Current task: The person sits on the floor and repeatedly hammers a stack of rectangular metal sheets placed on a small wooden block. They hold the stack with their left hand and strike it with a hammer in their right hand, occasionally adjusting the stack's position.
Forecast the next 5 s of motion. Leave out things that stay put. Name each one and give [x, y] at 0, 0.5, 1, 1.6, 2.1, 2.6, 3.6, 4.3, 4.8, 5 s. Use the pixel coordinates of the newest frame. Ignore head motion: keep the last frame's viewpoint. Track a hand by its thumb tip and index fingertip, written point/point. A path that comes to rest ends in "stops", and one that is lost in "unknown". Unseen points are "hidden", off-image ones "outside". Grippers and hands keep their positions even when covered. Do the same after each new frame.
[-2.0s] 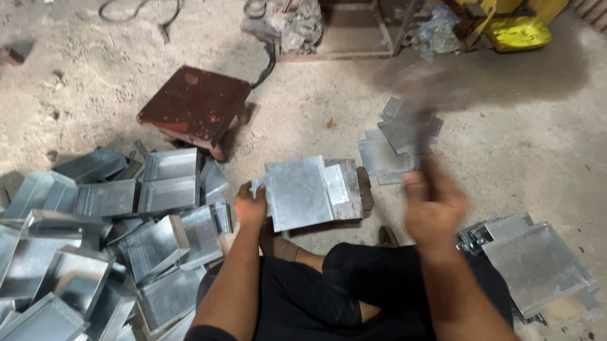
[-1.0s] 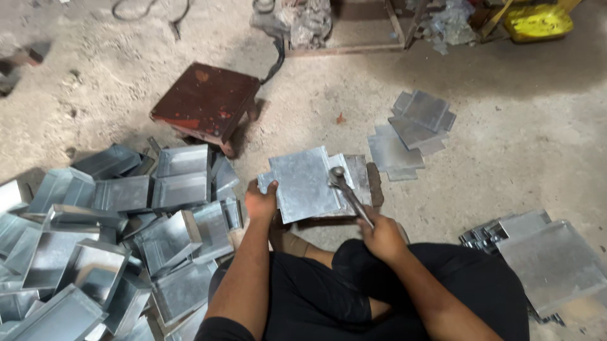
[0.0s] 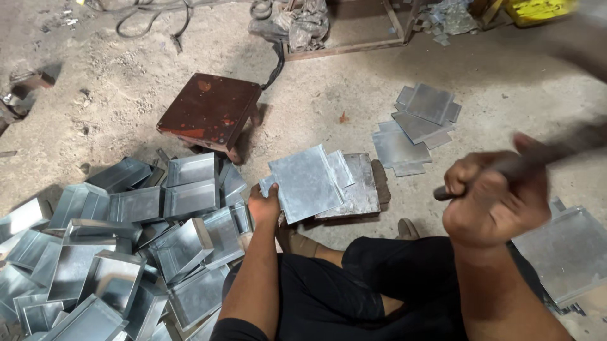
ball-peen hammer: [555, 150] [403, 127] [361, 174] [361, 181] [361, 206] [465, 200] [404, 181] [365, 196] [361, 186] [372, 161]
right hand: [479, 182]/[483, 161] [405, 173]/[413, 151] [376, 209]/[380, 193] [373, 207]/[377, 192] [371, 216]/[377, 203] [413, 213]/[418, 206] [401, 218]/[400, 201] [364, 213]/[367, 198] [366, 204]/[369, 191] [383, 192]/[384, 178]

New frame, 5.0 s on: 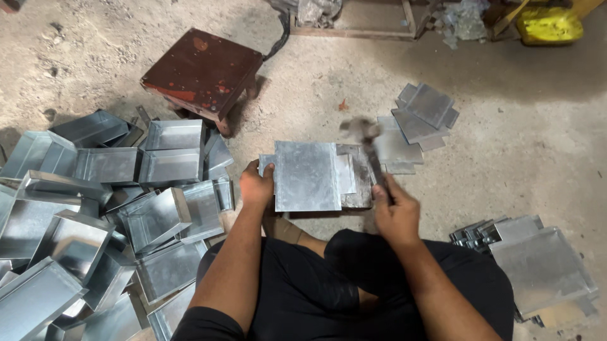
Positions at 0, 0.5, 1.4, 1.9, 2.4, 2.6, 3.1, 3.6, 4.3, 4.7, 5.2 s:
ball-peen hammer: [373, 159] [358, 163] [364, 166] [422, 151] [378, 158] [376, 171] [361, 178] [349, 180] [396, 159] [362, 166] [372, 165]
notched galvanized metal sheet: [307, 176] [307, 179] [303, 186] [289, 184] [288, 184] [288, 183] [287, 181] [287, 177] [285, 173] stops
left hand: [271, 165]/[259, 161] [271, 165]/[257, 161] [267, 175]/[255, 172] [257, 173]/[242, 163] [256, 171]/[242, 161] [256, 170]/[242, 161] [254, 168]/[240, 160] [254, 166]/[241, 158] [251, 165]/[240, 158] [250, 164]/[240, 156] [248, 166]/[233, 158]
right hand: [378, 192]/[381, 178] [370, 194]/[378, 177] [369, 187]/[373, 179] [417, 186]/[424, 171] [383, 188]/[388, 173] [375, 191]/[379, 173] [364, 195]/[369, 188] [364, 195]/[367, 184] [389, 190]/[393, 176] [370, 195]/[376, 182] [374, 197]/[380, 182]

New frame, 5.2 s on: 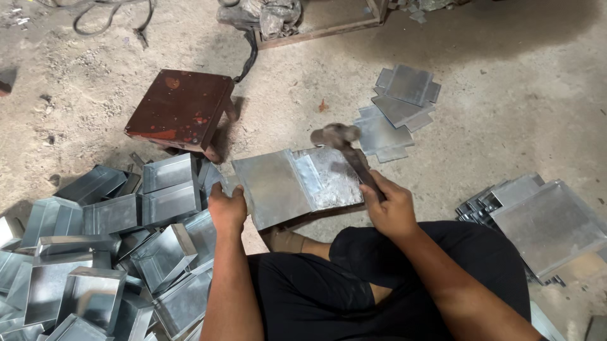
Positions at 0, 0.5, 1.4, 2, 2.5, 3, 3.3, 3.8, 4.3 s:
ball-peen hammer: [355, 161] [356, 178] [385, 167] [412, 159] [539, 184] [367, 121] [421, 145] [527, 164] [447, 111]
notched galvanized metal sheet: [275, 189] [275, 188] [293, 169] [304, 181] [306, 189] stops
left hand: [240, 188]/[224, 184] [239, 188]/[225, 186] [260, 193]/[259, 185] [279, 194]/[258, 196] [291, 197]/[253, 183] [291, 196]/[251, 183] [292, 196]/[254, 184] [290, 196]/[247, 190] [289, 197]/[260, 194]
right hand: [364, 192]/[367, 176] [363, 201]/[365, 182] [392, 177]/[388, 191] [399, 176]/[400, 176] [520, 189]/[524, 165] [375, 166]/[377, 155] [373, 168]/[380, 155] [410, 164]/[424, 155] [401, 162]/[407, 156]

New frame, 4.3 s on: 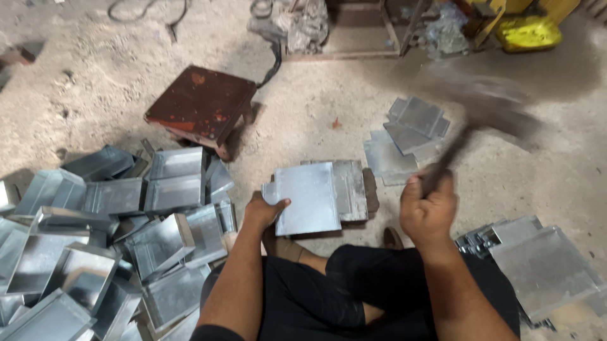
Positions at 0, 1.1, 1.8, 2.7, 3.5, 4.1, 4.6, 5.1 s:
ball-peen hammer: [460, 140] [381, 150] [455, 134] [384, 185] [362, 171] [355, 179] [346, 191] [417, 190]
left hand: [290, 203]/[261, 196] [286, 198]/[258, 198] [286, 198]/[255, 194] [285, 197]/[257, 198] [285, 193]/[263, 195] [283, 190]/[259, 192] [282, 191]/[259, 194] [285, 194]/[259, 197]
right hand: [408, 182]/[415, 178] [390, 197]/[393, 186] [422, 171]/[428, 163] [374, 202]/[380, 190] [370, 197]/[374, 187] [366, 202]/[373, 192] [360, 205]/[363, 193] [399, 207]/[403, 188]

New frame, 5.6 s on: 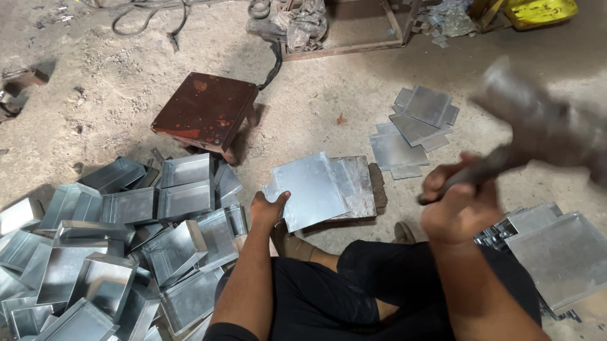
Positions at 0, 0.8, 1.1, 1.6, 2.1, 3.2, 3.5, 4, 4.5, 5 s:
ball-peen hammer: [503, 159] [359, 185] [440, 124] [382, 138] [356, 179] [375, 195] [430, 136] [374, 161] [353, 192] [352, 204]
notched galvanized metal sheet: [309, 191] [311, 188] [311, 187] [309, 184] [310, 184] [305, 186] [304, 187] [301, 181] [300, 183] [299, 186]
left hand: [288, 193]/[265, 197] [289, 190]/[266, 194] [289, 189]/[266, 193] [287, 187]/[265, 191] [288, 185]/[265, 194] [284, 186]/[262, 195] [283, 186]/[262, 195] [281, 185]/[260, 194] [278, 184]/[258, 194] [276, 186]/[257, 194]
right hand: [447, 187]/[443, 164] [373, 199]/[377, 186] [427, 171]/[427, 153] [397, 180]/[402, 171] [374, 206]/[375, 197] [383, 210]/[388, 201] [423, 184]/[423, 172] [387, 197]/[391, 181] [367, 215]/[371, 202] [368, 221]/[373, 208]

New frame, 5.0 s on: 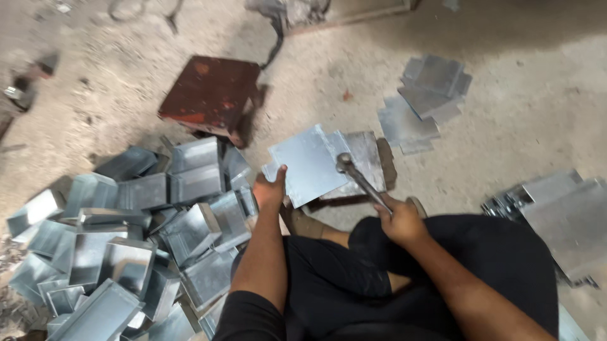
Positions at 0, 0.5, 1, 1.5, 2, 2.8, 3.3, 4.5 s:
ball-peen hammer: [360, 180] [384, 168] [413, 155] [413, 167] [370, 181] [445, 144] [394, 147] [367, 152]
notched galvanized metal sheet: [307, 166] [303, 161] [301, 161] [300, 162] [301, 163] [316, 171] [319, 171] [320, 188]
left hand: [284, 167]/[266, 176] [281, 166]/[264, 177] [278, 166]/[262, 177] [277, 166]/[259, 176] [279, 167]/[259, 176] [293, 170]/[272, 176] [294, 170]/[273, 176] [286, 179]/[283, 187]
right hand: [377, 196]/[382, 182] [385, 190]/[390, 176] [402, 184]/[404, 167] [403, 189]/[410, 176] [379, 207]/[383, 189] [443, 180]/[430, 167] [400, 182]/[402, 165] [382, 169]/[387, 167]

